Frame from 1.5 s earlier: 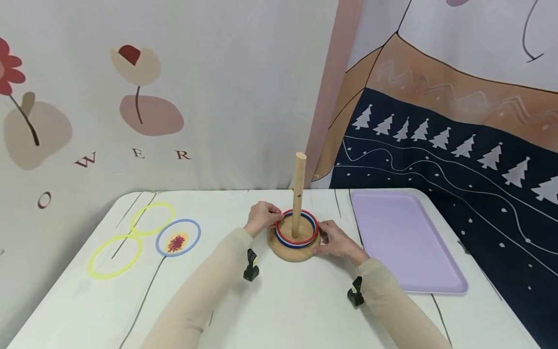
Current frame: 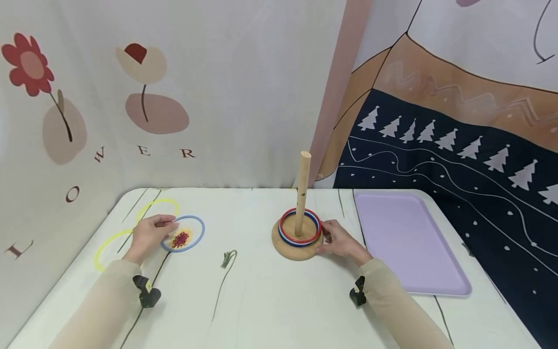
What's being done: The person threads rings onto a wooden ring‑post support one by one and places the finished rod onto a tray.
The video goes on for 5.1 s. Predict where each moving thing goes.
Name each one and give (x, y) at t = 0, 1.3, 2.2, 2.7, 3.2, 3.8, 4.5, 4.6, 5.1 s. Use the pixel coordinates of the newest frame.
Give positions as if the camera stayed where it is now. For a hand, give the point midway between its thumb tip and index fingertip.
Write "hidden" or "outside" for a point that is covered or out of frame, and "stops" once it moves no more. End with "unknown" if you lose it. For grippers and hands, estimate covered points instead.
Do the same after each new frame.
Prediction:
light blue plastic ring: (183, 234) (183, 236) (190, 226) (214, 196) (248, 173) (291, 166) (299, 209) (299, 215) (301, 225)
left hand: (167, 223) (151, 239) (162, 227) (189, 195) (221, 169) (263, 161) (275, 201) (274, 207) (275, 216)

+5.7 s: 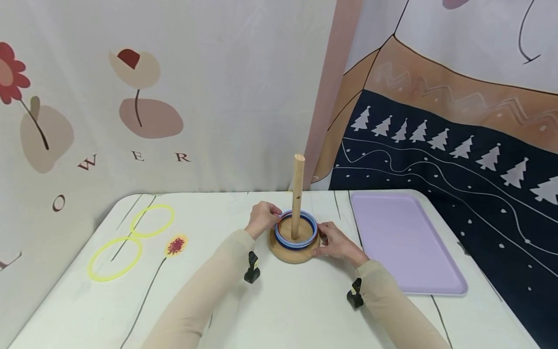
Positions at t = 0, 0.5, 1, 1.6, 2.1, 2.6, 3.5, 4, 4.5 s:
left hand: (272, 217) (273, 219) (257, 213) (204, 213) (160, 222) (119, 233) (81, 259) (78, 265) (76, 270)

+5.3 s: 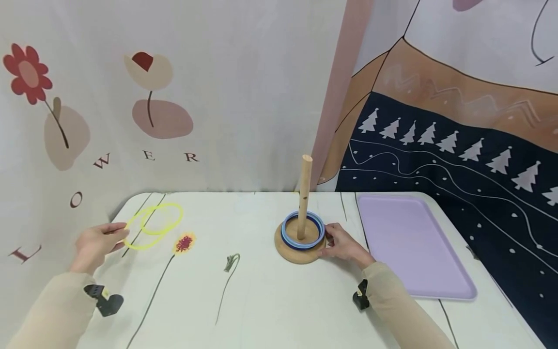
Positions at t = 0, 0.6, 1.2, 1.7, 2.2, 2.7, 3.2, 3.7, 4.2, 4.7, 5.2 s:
yellow plastic ring: (148, 229) (195, 204) (235, 184) (270, 171) (297, 170) (301, 193) (300, 220) (303, 226) stops
left hand: (116, 231) (169, 199) (208, 175) (245, 160) (270, 160) (276, 184) (277, 210) (280, 215) (281, 216) (279, 215) (257, 209)

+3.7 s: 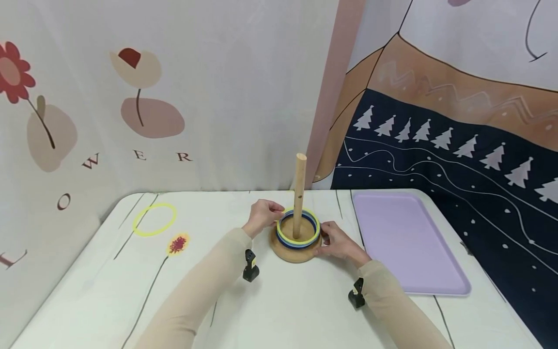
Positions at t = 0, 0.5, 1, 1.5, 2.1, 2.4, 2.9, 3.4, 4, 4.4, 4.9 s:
left hand: (276, 215) (277, 216) (275, 214) (251, 208) (188, 207) (163, 210) (141, 216) (128, 221) (123, 227) (126, 230) (126, 233)

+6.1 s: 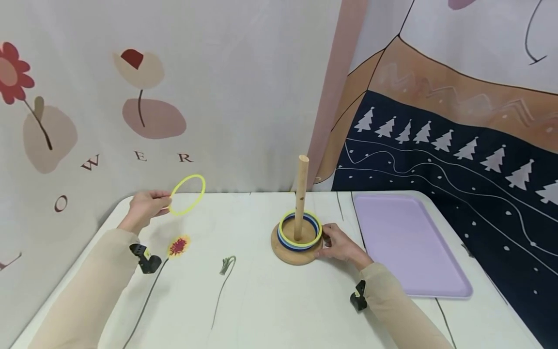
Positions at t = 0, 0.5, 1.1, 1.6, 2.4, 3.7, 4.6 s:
yellow plastic ring: (187, 195) (220, 173) (266, 163) (293, 173) (299, 217) (300, 228) (300, 229)
left hand: (162, 197) (198, 171) (243, 158) (268, 166) (276, 209) (276, 216) (277, 217)

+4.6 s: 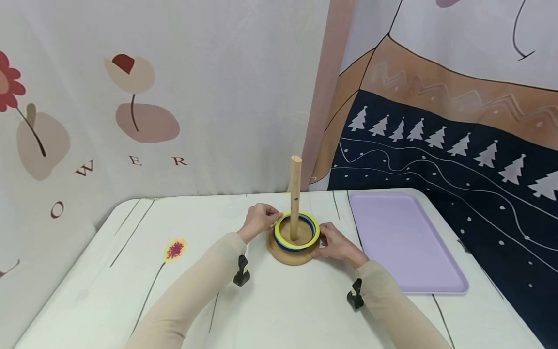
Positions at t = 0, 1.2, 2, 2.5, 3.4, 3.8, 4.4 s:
yellow plastic ring: (296, 230) (296, 230) (298, 229) (298, 229) (296, 217) (299, 219) (297, 226)
yellow plastic ring: (296, 229) (298, 228) (298, 227) (299, 227) (296, 215) (299, 217) (297, 224)
wooden ring post with round base: (294, 222) (294, 222) (294, 222) (294, 222) (291, 208) (295, 211) (294, 218)
lavender plastic tray: (403, 238) (403, 238) (403, 238) (404, 238) (338, 239) (309, 240) (299, 241)
left hand: (273, 218) (287, 214) (289, 214) (290, 214) (285, 198) (290, 200) (289, 207)
right hand: (303, 247) (347, 220) (428, 230) (437, 241) (371, 237) (339, 237) (328, 237)

